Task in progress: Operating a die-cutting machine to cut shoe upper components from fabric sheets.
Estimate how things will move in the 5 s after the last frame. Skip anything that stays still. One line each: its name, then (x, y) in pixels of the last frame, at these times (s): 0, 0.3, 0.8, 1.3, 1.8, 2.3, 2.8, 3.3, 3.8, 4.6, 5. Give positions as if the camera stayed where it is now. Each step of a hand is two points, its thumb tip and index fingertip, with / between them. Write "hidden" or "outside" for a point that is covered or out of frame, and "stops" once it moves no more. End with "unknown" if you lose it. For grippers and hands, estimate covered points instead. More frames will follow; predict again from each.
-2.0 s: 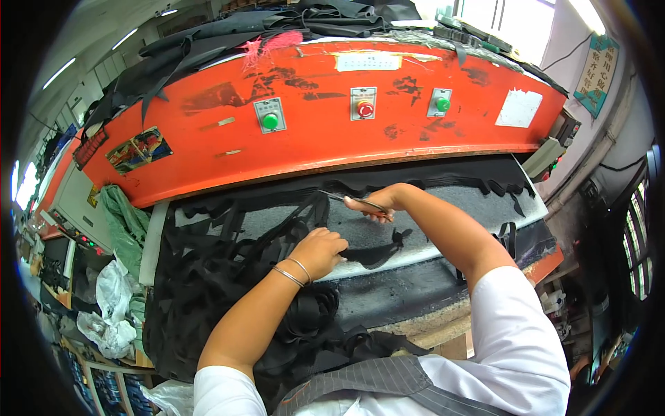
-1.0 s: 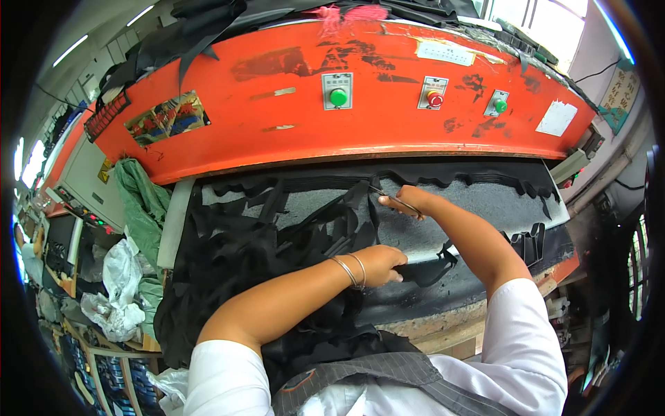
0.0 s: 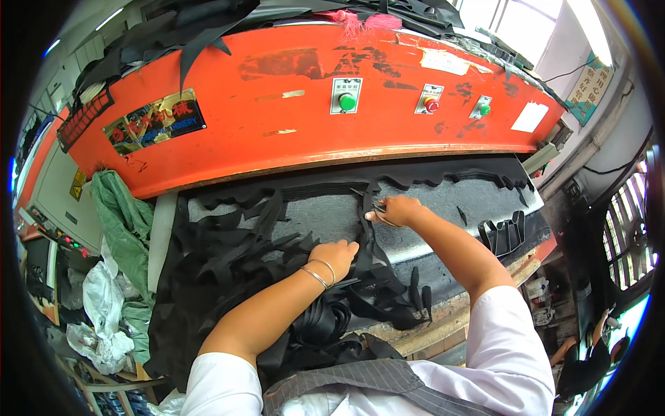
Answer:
orange-handled scissors: (376, 209) (396, 233) (386, 216) (372, 205) (314, 204) (305, 256) (273, 190) (184, 217) (187, 220) (450, 37) hidden
pile of black fabric scraps: (255, 276) (250, 278) (284, 284) (266, 286) (265, 294) (251, 312) (234, 302) (223, 300) (220, 295) (204, 287) (190, 332)
left hand: (351, 256)/(347, 251) (341, 257)/(338, 250) (344, 218)/(323, 226) (278, 226)/(262, 211) (279, 221)/(262, 219) (249, 233)/(246, 223) (181, 222)/(174, 224) (179, 218)/(182, 223) (170, 222)/(172, 226) (114, 261)/(116, 258) (131, 369)/(131, 368)
right hand: (366, 216)/(389, 211) (388, 236)/(406, 234) (376, 226)/(393, 225) (374, 231)/(393, 217) (297, 193)/(331, 217) (291, 281)/(312, 263) (240, 204)/(283, 187) (167, 210)/(202, 233) (167, 215)/(198, 233) (453, 45)/(464, 39) (430, 23)/(445, 21)

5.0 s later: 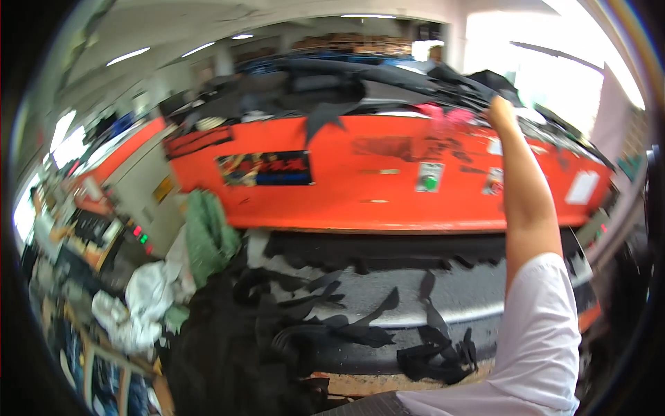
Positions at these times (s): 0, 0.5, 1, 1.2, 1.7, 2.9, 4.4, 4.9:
pile of black fabric scraps: (234, 343) (302, 300) (322, 316) (326, 307) (279, 315) (231, 292) (208, 282) (199, 286)
green woven sack: (210, 234) (210, 234) (210, 234) (211, 252) (211, 271) (187, 260) (196, 204) (190, 210)
left hand: (160, 351)/(159, 351) (391, 233)/(381, 229) (257, 237)/(248, 232) (227, 254)/(212, 262) (182, 299)/(177, 296) (197, 332)/(193, 331) (196, 343)/(185, 329) (174, 308)/(178, 304)
right hand: (480, 108)/(492, 106) (446, 273)/(460, 222) (397, 393)/(406, 340) (342, 378)/(358, 331) (263, 331)/(271, 296) (259, 274)/(264, 234) (352, 315)/(359, 311) (195, 346)/(197, 312)

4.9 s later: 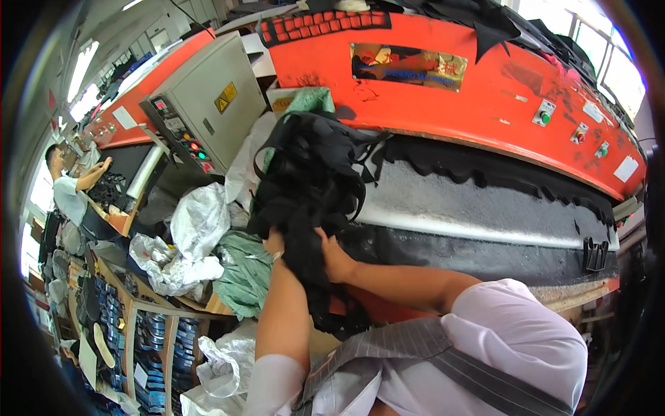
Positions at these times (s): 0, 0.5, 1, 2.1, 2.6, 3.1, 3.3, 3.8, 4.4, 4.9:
pile of black fabric scraps: (310, 192) (299, 201) (246, 223) (252, 188) hidden hidden hidden hidden hidden hidden
green woven sack: (306, 104) (259, 156) (279, 168) (258, 168) (275, 162) (298, 156) stops
stack of black fabric sheets: (499, 172) (499, 172) (499, 172) (499, 172) (499, 172) (499, 172) (499, 172) (499, 172) (519, 171) (506, 175)
left hand: (279, 221)/(277, 217) (237, 223)/(237, 220) (195, 202)/(197, 202) (164, 171)/(171, 171) (173, 210)/(172, 197) (396, 198)/(399, 170) (560, 207)/(560, 194) (525, 177)/(509, 178) (499, 145)/(491, 149) (498, 164)/(487, 166)
right hand: (312, 265)/(319, 221) (263, 158)/(256, 156) (281, 264)/(250, 267) (258, 140)/(268, 116) (280, 132)/(275, 116) (446, 239)/(430, 200) (540, 211)/(529, 212) (632, 284)/(627, 260) (626, 215)/(615, 195) unknown

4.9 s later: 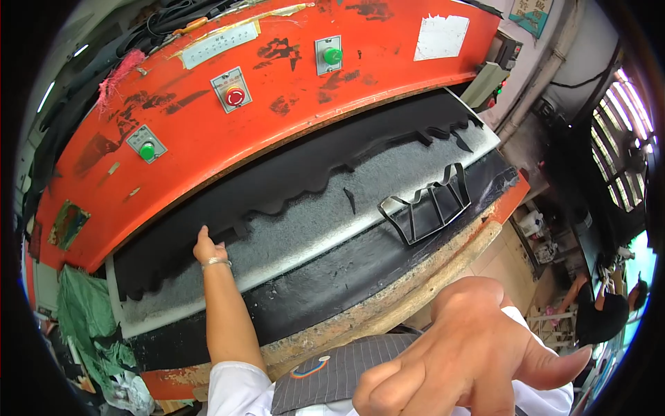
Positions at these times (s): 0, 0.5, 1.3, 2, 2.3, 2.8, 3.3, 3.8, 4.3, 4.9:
stack of black fabric sheets: (275, 182) (285, 193) (276, 207) (305, 194) (310, 192) (302, 197) (266, 207) stops
metal cutting die: (426, 206) (426, 206) (426, 206) (426, 206) (426, 206) (426, 206) (452, 215) (308, 252) (134, 311) (144, 304)
left hand: (202, 224)/(203, 227) (201, 259)/(202, 261) (171, 311)/(166, 337) (184, 272)/(194, 284) (189, 272)/(199, 290) (188, 298)/(198, 303) (221, 362)/(259, 342) unknown

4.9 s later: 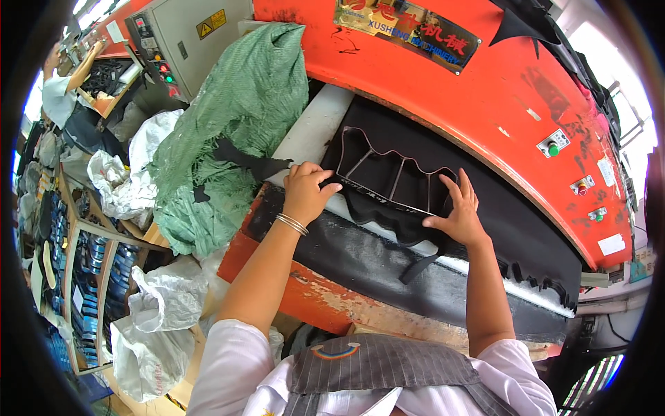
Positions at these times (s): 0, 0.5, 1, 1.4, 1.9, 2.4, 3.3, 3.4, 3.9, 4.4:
stack of black fabric sheets: (483, 203) (483, 203) (511, 220) (529, 219) (529, 219) (529, 219) (528, 241) (516, 229) stops
metal cutting die: (395, 175) (397, 173) (414, 158) (434, 152) hidden hidden (386, 189) (384, 197) (385, 195) (387, 170)
white cutting board: (442, 258) (442, 258) (479, 248) (516, 233) (516, 233) (516, 233) (454, 269) (436, 265) stops
left hand: (337, 186)/(328, 174) (336, 174)/(329, 167) (345, 155)/(339, 145) (526, 221)/(523, 212) (550, 207)/(537, 207) (448, 260)/(439, 259) (339, 195)/(336, 183) (338, 205)/(337, 191) (336, 199)/(333, 194) (355, 178)/(331, 137)
right hand: (425, 223)/(445, 178) (425, 224)/(442, 196) (436, 210)/(455, 175) (605, 242)/(608, 236) (608, 238)/(613, 238) (489, 270)/(495, 261) (445, 182)/(457, 137) (412, 195)/(429, 164) (385, 237)/(395, 218) (410, 202)/(411, 203)

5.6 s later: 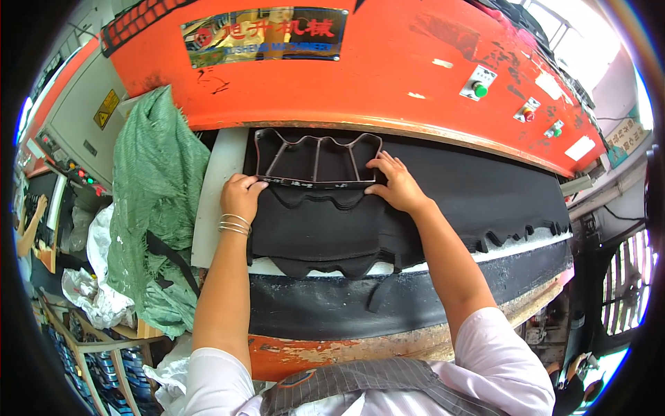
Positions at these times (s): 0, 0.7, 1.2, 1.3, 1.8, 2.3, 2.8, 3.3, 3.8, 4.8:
stack of black fabric sheets: (431, 198) (453, 204) (536, 179) (536, 179) (536, 179) (536, 179) (436, 194) (420, 202) stops
metal cutting die: (316, 160) (326, 158) hidden hidden hidden hidden (332, 162) (320, 174) (315, 165) (420, 75)
white cutting board: (410, 266) (436, 259) (529, 202) (529, 202) (529, 202) (529, 202) (429, 254) (410, 269) (410, 264) (410, 264)
left hand: (264, 184)/(256, 179) (251, 165)/(242, 154) (521, 118)/(509, 125) (515, 101)/(503, 111) (462, 242)/(444, 251) (417, 301)/(406, 304) (314, 237)/(307, 238) (297, 200)/(286, 196) (294, 189)/(287, 185) (285, 156)/(283, 148)
right hand: (368, 192)/(370, 166) (387, 187)/(393, 152) (582, 145)/(585, 152) (571, 123)/(577, 134) (554, 164)/(564, 148) (426, 297)/(423, 283) (372, 174)/(372, 170) (353, 200)/(352, 195) (344, 165)/(345, 114) (387, 137)/(374, 134)

